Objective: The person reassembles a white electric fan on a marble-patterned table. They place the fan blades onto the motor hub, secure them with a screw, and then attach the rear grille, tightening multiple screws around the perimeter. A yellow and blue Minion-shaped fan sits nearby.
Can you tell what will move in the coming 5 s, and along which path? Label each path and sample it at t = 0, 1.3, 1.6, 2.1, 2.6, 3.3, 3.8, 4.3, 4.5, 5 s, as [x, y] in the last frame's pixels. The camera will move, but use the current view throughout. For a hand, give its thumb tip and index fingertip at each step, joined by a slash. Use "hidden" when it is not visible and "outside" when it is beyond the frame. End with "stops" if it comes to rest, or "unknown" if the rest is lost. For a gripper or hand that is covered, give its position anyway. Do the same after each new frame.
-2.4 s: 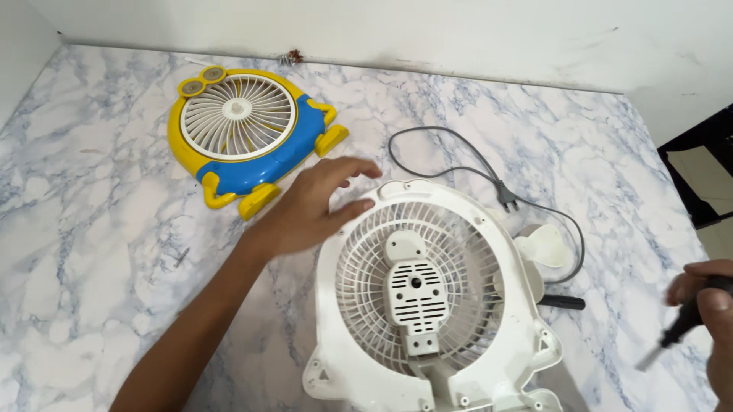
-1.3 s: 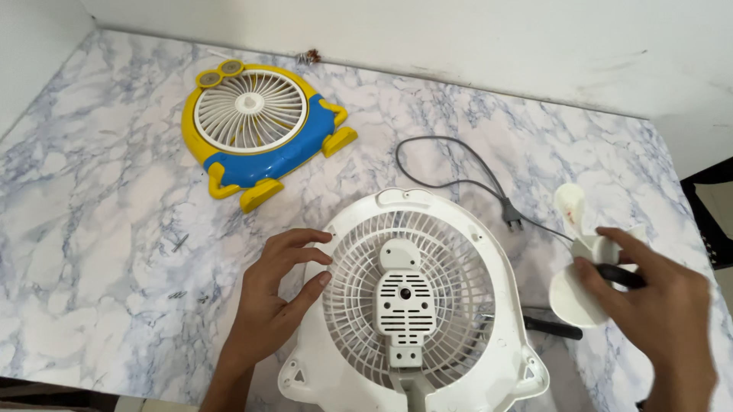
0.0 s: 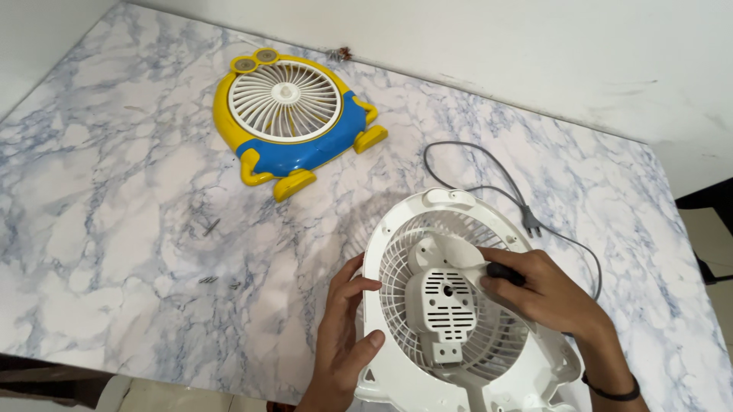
white fan housing with rear grille: [456, 300] [460, 296] [461, 296] [456, 295] [458, 296] [463, 305] [475, 317] [472, 303] [468, 300] [468, 292]
white three-blade fan propeller: [464, 265] [459, 283] [457, 283] [455, 283] [455, 281] [461, 281] [474, 300] [457, 286] stops
black-handled screwdriver: [502, 272] [470, 297] [466, 298] [459, 301] [458, 300] [470, 290] [600, 247] [543, 244] [547, 246] [556, 254]
left hand: [381, 336]/[379, 281] [383, 323]/[372, 281] [383, 314]/[371, 277] [387, 313]/[373, 278] [393, 316]/[381, 281] [392, 311]/[386, 290] [507, 279]/[511, 260] [507, 271]/[505, 247] [502, 261]/[490, 246] [509, 257]/[492, 244]
right hand: [483, 280]/[469, 251] [455, 309]/[445, 269] [454, 309]/[443, 269] [452, 312]/[442, 267] [453, 314]/[444, 268] [449, 307]/[448, 261] [560, 248]/[569, 247] [525, 257]/[522, 257] [528, 262]/[529, 258] [536, 272]/[533, 260]

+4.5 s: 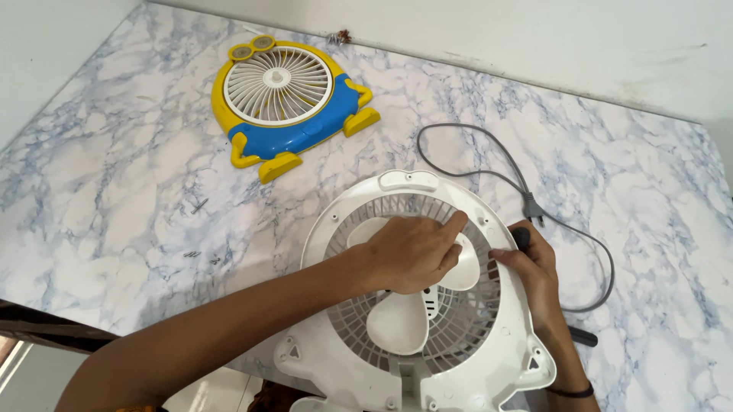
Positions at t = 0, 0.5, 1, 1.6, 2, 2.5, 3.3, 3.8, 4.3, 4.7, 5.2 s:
white fan housing with rear grille: [412, 288] [417, 280] [415, 277] [417, 278] [416, 279] [424, 280] [439, 260] [438, 250] [415, 269] stops
white three-blade fan propeller: [412, 272] [414, 271] [412, 269] [410, 269] [410, 273] [419, 272] [424, 253] [424, 253] [424, 253] [418, 250] [431, 240]
black-handled screwdriver: [521, 238] [530, 247] [532, 248] [533, 244] [531, 247] [535, 243] [552, 232] [544, 232] [574, 267] [456, 267] [433, 238]
left hand: [460, 251]/[451, 234] [468, 246]/[455, 232] [467, 245]/[452, 232] [463, 255]/[461, 230] [465, 259]/[470, 229] [476, 255]/[461, 235] [153, 252]/[149, 242] [161, 282]/[158, 273] [207, 250]/[208, 233] [232, 228]/[233, 213] [177, 257]/[175, 248]
right hand: [499, 254]/[501, 250] [506, 266]/[506, 253] [509, 268]/[509, 254] [510, 267]/[508, 253] [510, 267]/[510, 253] [515, 256]/[513, 251] [529, 243]/[530, 238] [523, 238]/[521, 234] [536, 251]/[540, 240] [423, 270]/[428, 236] [424, 263]/[422, 232]

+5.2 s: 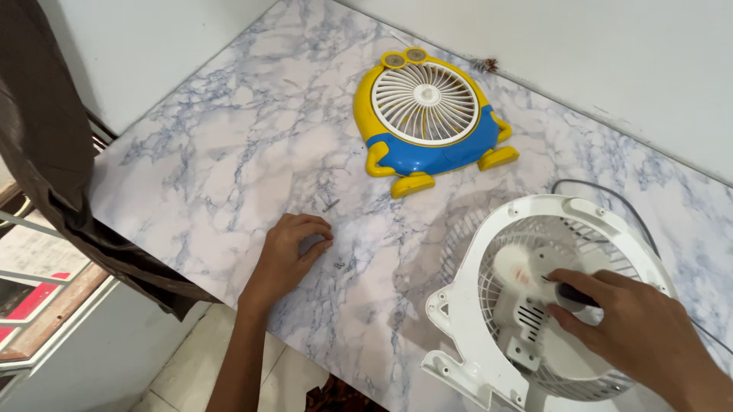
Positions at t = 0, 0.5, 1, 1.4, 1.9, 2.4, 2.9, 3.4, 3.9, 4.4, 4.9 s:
white fan housing with rear grille: [554, 307] [554, 307] [562, 321] [551, 320] [560, 323] [561, 321] [560, 313] [553, 308] [554, 318] [523, 348] outside
white three-blade fan propeller: [557, 293] [559, 298] [570, 296] [555, 300] [569, 305] [569, 305] [569, 305] [569, 305] [569, 305] [569, 305] hidden
yellow and blue Minion fan cover: [428, 119] [428, 119] [428, 119] [428, 119] [428, 119] [428, 119] [431, 124] [428, 122] [467, 118] [585, 242] [556, 317]
black-handled screwdriver: [576, 294] [601, 296] [584, 317] [596, 303] outside outside [686, 312] [691, 318] [701, 324] [720, 327] [719, 343]
left hand: [327, 244]/[328, 236] [346, 250]/[349, 240] [471, 338]/[469, 307] [464, 324]/[469, 309] [460, 321]/[465, 301] [430, 258]/[431, 230] [454, 180]/[449, 136] [455, 177]/[443, 141] [483, 180]/[476, 131] [541, 329]/[595, 270] [530, 405]/[579, 358]
right hand: [563, 316]/[560, 284] [571, 301]/[610, 294] [577, 324]/[560, 283] [574, 297]/[602, 300] [710, 322]/[713, 316] [721, 291]/[695, 283] [664, 286]/[661, 283] [663, 295]/[648, 291] [675, 299]/[656, 295] [699, 306]/[663, 305] outside/[686, 295]

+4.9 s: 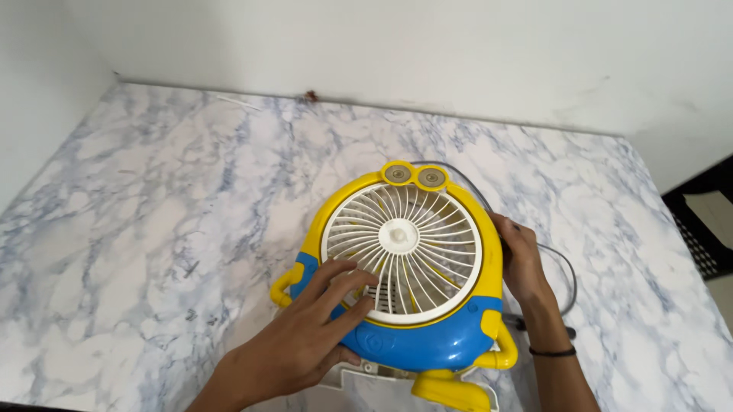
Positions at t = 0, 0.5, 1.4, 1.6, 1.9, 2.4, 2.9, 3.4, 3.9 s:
yellow and blue Minion fan cover: [401, 272] [403, 275] [400, 269] [399, 269] [399, 268] [398, 265] [396, 267] [380, 272] [334, 301]
black-handled screwdriver: [504, 240] [497, 222] [493, 224] [491, 225] [492, 228] [491, 225] [488, 222] [490, 219] [610, 385]
left hand: [357, 361]/[372, 305] [376, 384]/[382, 320] [381, 382]/[385, 323] [373, 380]/[381, 320] [372, 369]/[381, 311] [378, 369]/[384, 311] [377, 376]/[387, 310] [312, 394]/[297, 351] [312, 383]/[306, 351]
right hand: [507, 219]/[479, 213] [486, 221]/[469, 209] [476, 224]/[467, 205] [475, 223]/[466, 205] [473, 223]/[466, 206] [474, 221]/[465, 207] [472, 223]/[463, 205] [479, 217]/[468, 204] [566, 349]/[571, 333]

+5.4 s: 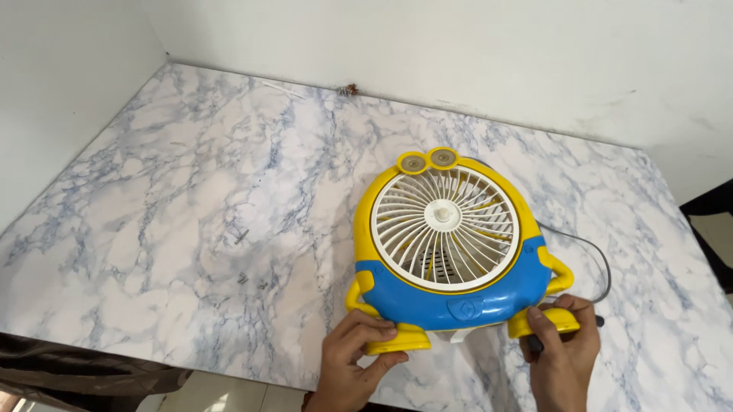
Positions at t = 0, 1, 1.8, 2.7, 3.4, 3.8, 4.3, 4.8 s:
white fan housing with rear grille: hidden [523, 170] [440, 225] [446, 243] [450, 241] [454, 238] [461, 236] [460, 234]
yellow and blue Minion fan cover: [449, 243] [471, 229] [363, 218] [396, 244] [395, 235] [399, 229] [408, 236] [407, 237]
black-handled screwdriver: [535, 341] [599, 308] hidden hidden [554, 377] [581, 340] [597, 207] hidden
gray power cord with plug: [591, 245] [591, 245] [591, 245] [591, 245] [591, 245] [591, 245] [581, 198] [468, 133]
left hand: [405, 357]/[393, 336] [480, 314]/[440, 211] [384, 255]/[397, 237] [370, 226]/[383, 225] [371, 220]/[381, 216] [381, 206]/[382, 201] [389, 204]/[397, 197] [386, 200]/[393, 199]
right hand: [535, 310]/[557, 304] [546, 296]/[577, 266] [411, 323]/[402, 306] [388, 354]/[384, 323] [554, 378]/[535, 364] [562, 335]/[578, 303] [602, 197]/[591, 184] [461, 145]/[458, 138]

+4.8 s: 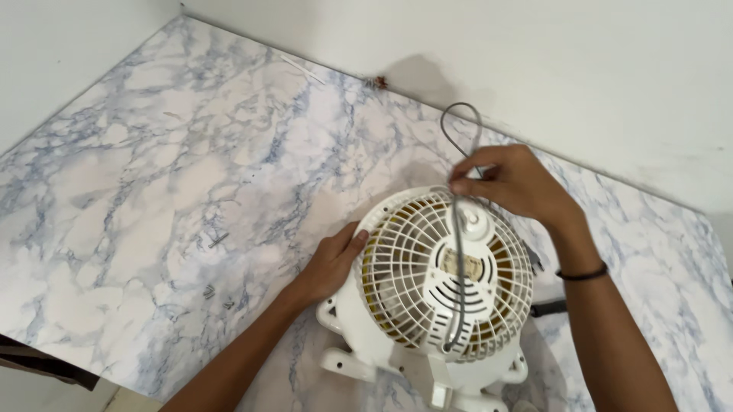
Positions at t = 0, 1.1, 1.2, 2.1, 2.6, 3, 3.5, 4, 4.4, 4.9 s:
black-handled screwdriver: hidden [467, 202] [472, 208] [476, 213] [515, 229] [575, 289] [601, 344] [550, 394] outside outside
gray power cord with plug: [463, 174] [404, 176] [401, 184] [423, 191] [468, 209] [535, 292] [555, 316] stops
left hand: [363, 231]/[375, 229] [359, 228]/[366, 231] [360, 228]/[366, 227] [360, 230]/[370, 230] [345, 232]/[344, 210] [211, 251]/[213, 239] [209, 313]/[202, 302] [226, 307]/[222, 298] [229, 304]/[230, 298] [330, 366]/[333, 356]
right hand: [454, 185]/[452, 176] [452, 215]/[461, 207] [453, 219]/[457, 202] [453, 204]/[490, 225] [486, 227]/[504, 236] [540, 272]/[559, 264] [566, 320]/[575, 322] [523, 376]/[529, 365] [516, 408]/[523, 400] [504, 401]/[509, 394]

